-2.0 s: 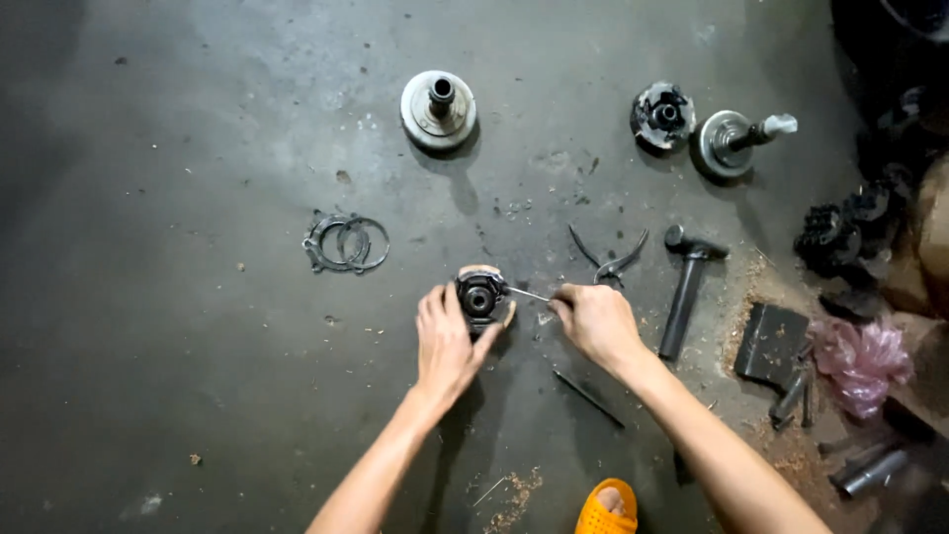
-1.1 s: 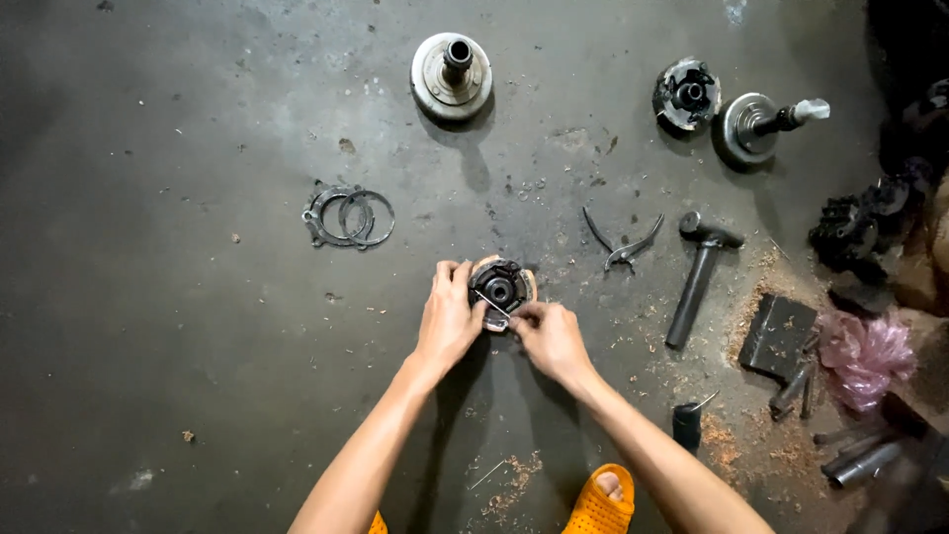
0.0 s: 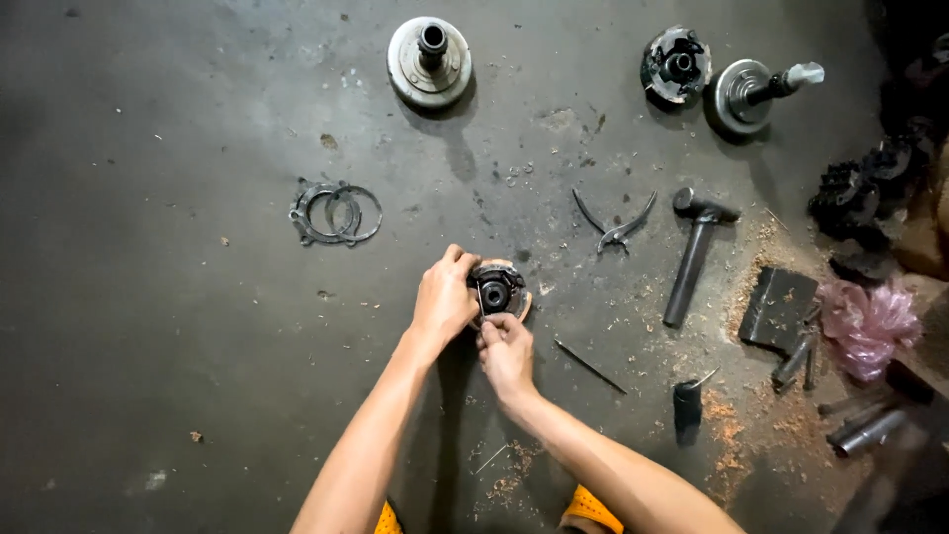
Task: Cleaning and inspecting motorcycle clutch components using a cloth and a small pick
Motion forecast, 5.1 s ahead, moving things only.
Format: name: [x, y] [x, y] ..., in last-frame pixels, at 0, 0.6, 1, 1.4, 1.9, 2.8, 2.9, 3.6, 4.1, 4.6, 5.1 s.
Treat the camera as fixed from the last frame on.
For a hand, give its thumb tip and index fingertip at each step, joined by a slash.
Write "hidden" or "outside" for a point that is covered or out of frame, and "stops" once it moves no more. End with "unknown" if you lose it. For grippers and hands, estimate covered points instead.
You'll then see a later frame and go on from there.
thin metal pick: [482, 309] [485, 307] [495, 300] [505, 292] [518, 281] [501, 305] [500, 302] [498, 303] [486, 313] [489, 304] [545, 302]
left hand: [464, 293]/[478, 265] [474, 297]/[466, 278] [473, 292]/[464, 278] [496, 320]/[497, 253] [498, 333]/[465, 294] [480, 302]/[471, 262] [481, 299]/[471, 262] [481, 299]/[470, 264] [471, 301]/[478, 270] [475, 298]/[478, 272] [483, 284]/[472, 262]
right hand: [488, 325]/[481, 322] [497, 321]/[494, 321] [501, 289]/[498, 289] [538, 250]/[535, 256] [530, 285]/[537, 289] [516, 323]/[511, 327] [514, 317]/[507, 319] [510, 316]/[505, 315] [495, 325]/[494, 317] [501, 314]/[499, 305] [471, 271]/[473, 263]

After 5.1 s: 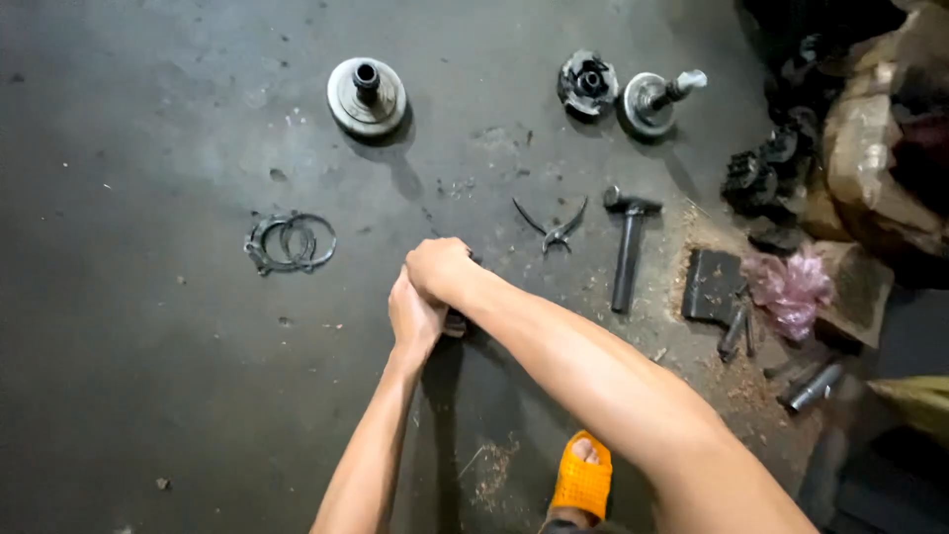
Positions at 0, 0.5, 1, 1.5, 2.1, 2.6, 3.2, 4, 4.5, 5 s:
round centrifugal clutch shoe assembly: [452, 304] [438, 271] [436, 270] [434, 270] [435, 275] [435, 275] [435, 275] [437, 267] [442, 264] [428, 261]
thin metal pick: [505, 302] [557, 295] [579, 306] stops
metal pliers: [555, 234] [555, 234] [550, 239] [557, 240] [542, 228] [475, 323] [468, 311] [502, 265] [473, 251] [486, 251]
left hand: [442, 290]/[430, 271] [417, 263]/[412, 246] [463, 304]/[405, 250] [444, 306]/[403, 259] [433, 317]/[411, 279] [458, 298]/[470, 316] [472, 314]/[479, 289] [467, 292]/[405, 242] [466, 286]/[411, 238] [441, 281]/[398, 235]
right hand: [431, 281]/[432, 274] [568, 281]/[573, 285] [551, 254]/[570, 250] [552, 256]/[561, 256] [532, 242]/[553, 243] [474, 336]/[471, 322] [476, 338]/[478, 315] [497, 248]/[487, 256] [464, 232]/[450, 236] [480, 240]/[470, 247]

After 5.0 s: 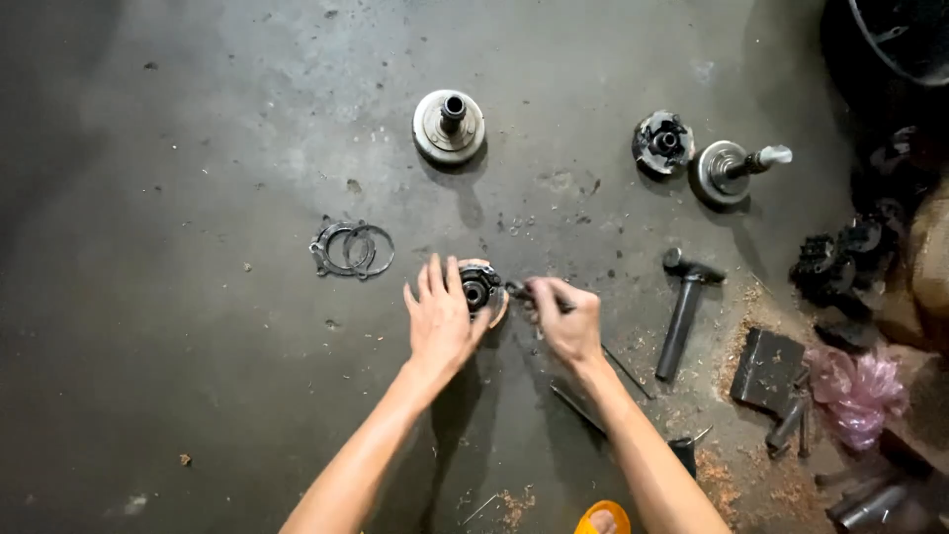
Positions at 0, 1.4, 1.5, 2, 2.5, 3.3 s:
metal pliers: [540, 295] [538, 286] [532, 288] [482, 323] [496, 330] [602, 283]
left hand: [484, 315]/[451, 262] [497, 320]/[464, 262] [497, 319]/[465, 260] [485, 321]/[491, 308] [503, 346]/[507, 340] [485, 402]/[480, 383]
right hand: [534, 282]/[523, 288] [538, 261]/[521, 268] [532, 267]/[519, 270] [534, 346]/[513, 325] [523, 356]/[515, 350] [603, 300]/[606, 290]

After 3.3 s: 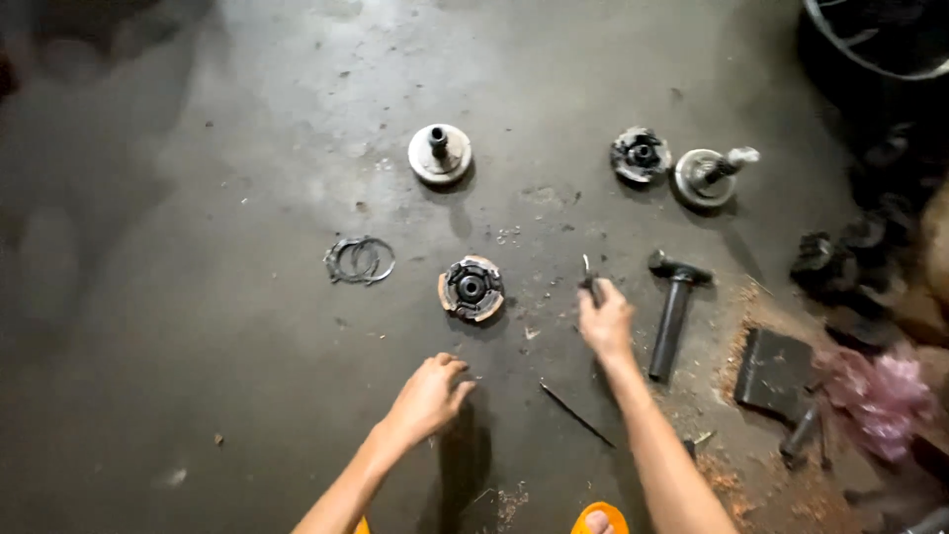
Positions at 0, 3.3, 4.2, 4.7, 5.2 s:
dark grey cloth: hidden [425, 91] [163, 234] [242, 289] [281, 260]
flat metal ring with three tabs: [354, 260] hidden [364, 262] [337, 220] [302, 203]
left hand: [468, 386]/[466, 371] [341, 177]/[344, 127] [99, 268]/[109, 259] [211, 287]/[211, 274] [244, 214]/[263, 225]
right hand: [581, 295]/[584, 286] outside [384, 241]/[396, 240] [348, 226]/[358, 227] [339, 278]/[334, 229]

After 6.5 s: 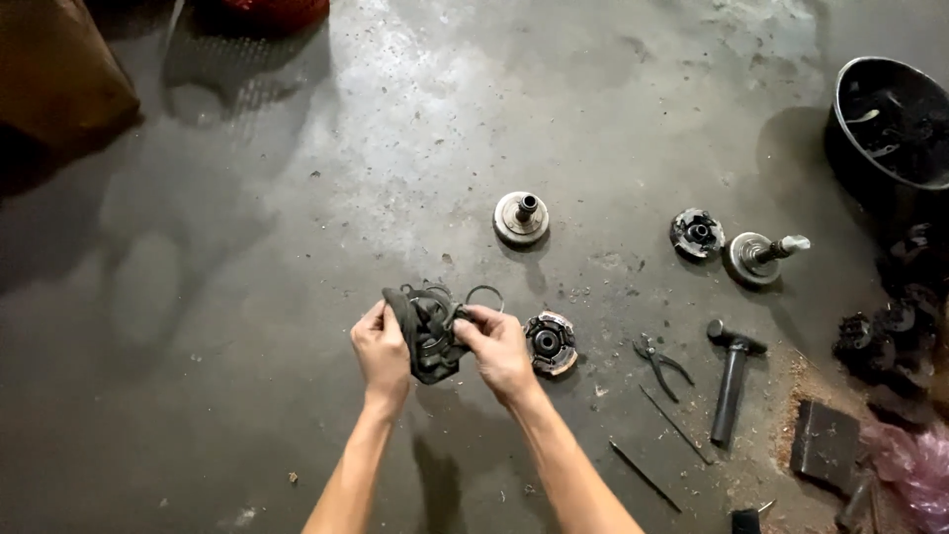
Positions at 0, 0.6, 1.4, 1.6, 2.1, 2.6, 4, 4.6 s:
dark grey cloth: [429, 341] [441, 338] [450, 339] [438, 338] [460, 317] [475, 345] [450, 347] [449, 341]
flat metal ring with three tabs: [432, 320] [439, 325] [453, 324] [445, 327] [475, 309] [470, 320] [438, 317] [438, 314]
left hand: [386, 306]/[416, 312] [393, 318]/[418, 325] [405, 320]/[435, 332] [404, 325]/[429, 335] [430, 310]/[450, 312] [445, 304]/[467, 323] [405, 323]/[430, 336] [408, 316]/[429, 328]
right hand: [453, 322]/[447, 314] [479, 322]/[472, 320] [465, 304]/[467, 314] [461, 323]/[462, 327] [490, 291]/[494, 290] [466, 295]/[471, 309] [466, 323]/[461, 329] [466, 319]/[463, 320]

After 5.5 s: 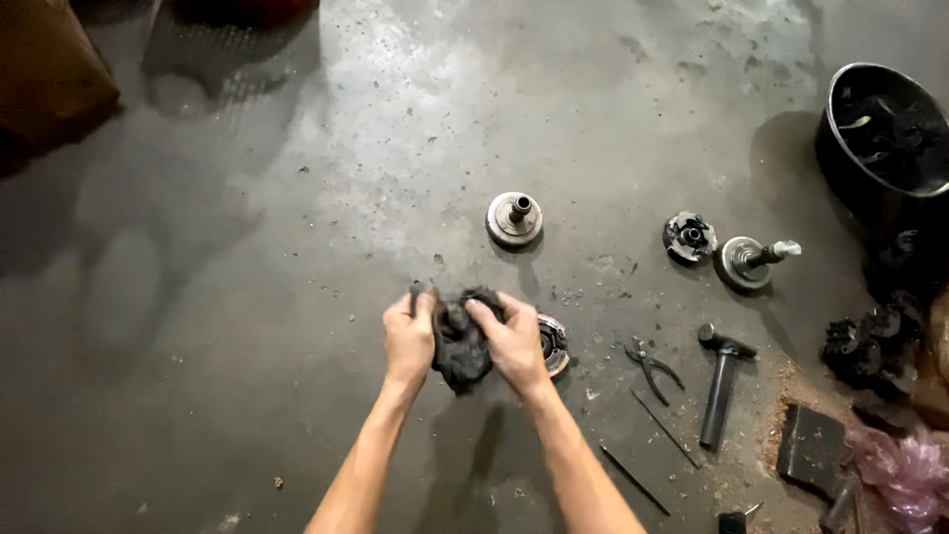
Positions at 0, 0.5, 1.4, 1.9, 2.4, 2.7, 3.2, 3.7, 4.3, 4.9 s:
dark grey cloth: [458, 340] [454, 332] [457, 332] [455, 349] [454, 352] [412, 338] [400, 317] [381, 313] [393, 332] [390, 343]
flat metal ring with three tabs: [452, 316] [449, 313] [446, 314] [449, 329] [446, 330] [392, 304] [487, 253] [493, 261] stops
thin plain metal ring: [478, 304] [478, 304] [478, 304] [478, 304] [478, 304] [478, 304] [478, 304] [481, 308] [484, 335] [472, 352]
left hand: [429, 286]/[437, 313] [419, 287]/[434, 312] [400, 302]/[448, 323] [417, 305]/[441, 339] [399, 307]/[429, 338] [345, 299]/[383, 333] [366, 272]/[386, 305] [374, 316]/[380, 313] [377, 344]/[377, 332] [374, 351]/[374, 345]
right hand: [459, 307]/[457, 311] [453, 306]/[456, 310] [465, 300]/[471, 302] [448, 310]/[458, 323] [453, 315]/[456, 320] [448, 336]/[458, 331] [510, 260]/[507, 263] [494, 308]/[506, 305] [492, 320]/[502, 313] [481, 342]/[490, 324]

